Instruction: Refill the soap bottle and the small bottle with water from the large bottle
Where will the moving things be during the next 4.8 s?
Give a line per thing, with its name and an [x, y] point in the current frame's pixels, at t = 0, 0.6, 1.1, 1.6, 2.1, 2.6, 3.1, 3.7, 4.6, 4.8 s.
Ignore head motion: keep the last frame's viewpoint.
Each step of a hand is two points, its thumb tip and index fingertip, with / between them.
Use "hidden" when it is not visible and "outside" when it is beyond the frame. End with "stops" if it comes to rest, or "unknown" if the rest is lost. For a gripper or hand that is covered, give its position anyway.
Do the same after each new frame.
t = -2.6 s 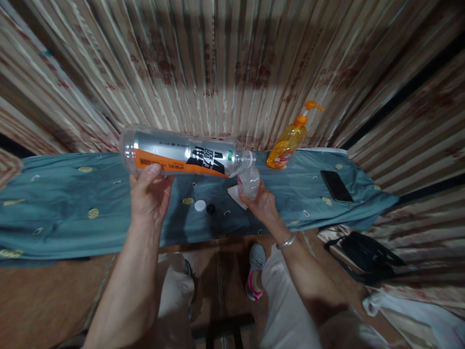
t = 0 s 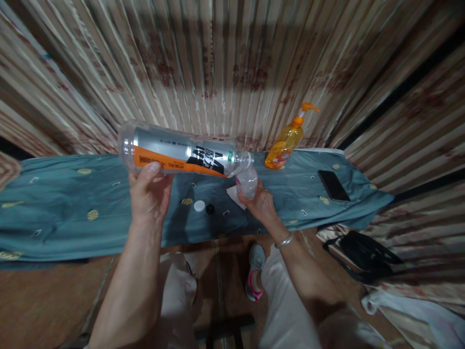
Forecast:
left hand: [165, 163]/[152, 162] [164, 162]/[153, 168] [165, 161]/[152, 158] [165, 161]/[151, 155] [167, 160]/[151, 145] [166, 159]/[156, 162] [156, 158]/[148, 155] [155, 157]/[143, 150] [157, 157]/[142, 137] [158, 157]/[142, 135]

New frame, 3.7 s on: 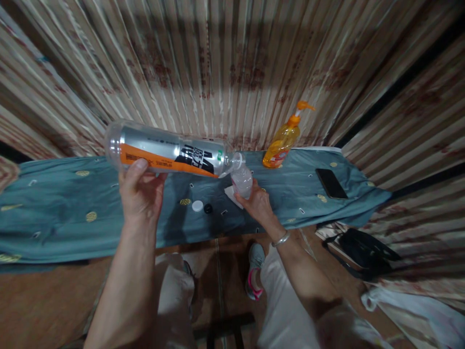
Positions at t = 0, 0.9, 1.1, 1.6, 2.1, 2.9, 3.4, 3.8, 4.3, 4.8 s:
left hand: [151, 158]/[139, 151] [152, 159]/[138, 139] [153, 159]/[138, 137] [152, 157]/[142, 143] [152, 157]/[140, 145] [153, 157]/[141, 144] [155, 157]/[137, 136] [154, 158]/[137, 134] [155, 159]/[136, 132] [156, 160]/[137, 128]

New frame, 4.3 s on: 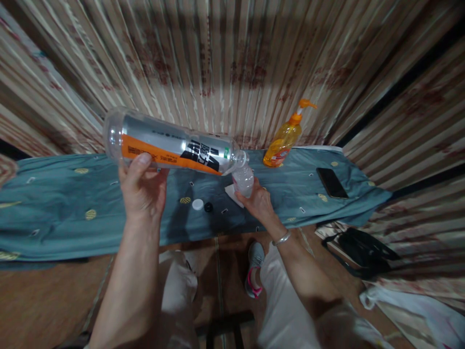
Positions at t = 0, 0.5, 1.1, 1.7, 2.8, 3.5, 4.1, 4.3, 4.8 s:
left hand: [156, 156]/[136, 129] [157, 157]/[138, 124] [159, 158]/[129, 109] [158, 155]/[126, 113] [165, 151]/[117, 89] [166, 151]/[115, 88] [161, 155]/[121, 100] [160, 156]/[120, 99] [160, 154]/[118, 97]

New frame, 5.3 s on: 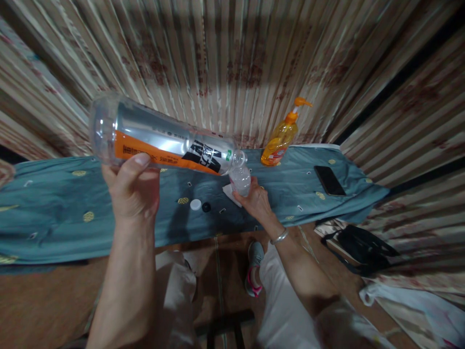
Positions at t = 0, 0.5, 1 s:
left hand: [156, 159]/[105, 92] [154, 157]/[114, 101] [151, 154]/[115, 106]

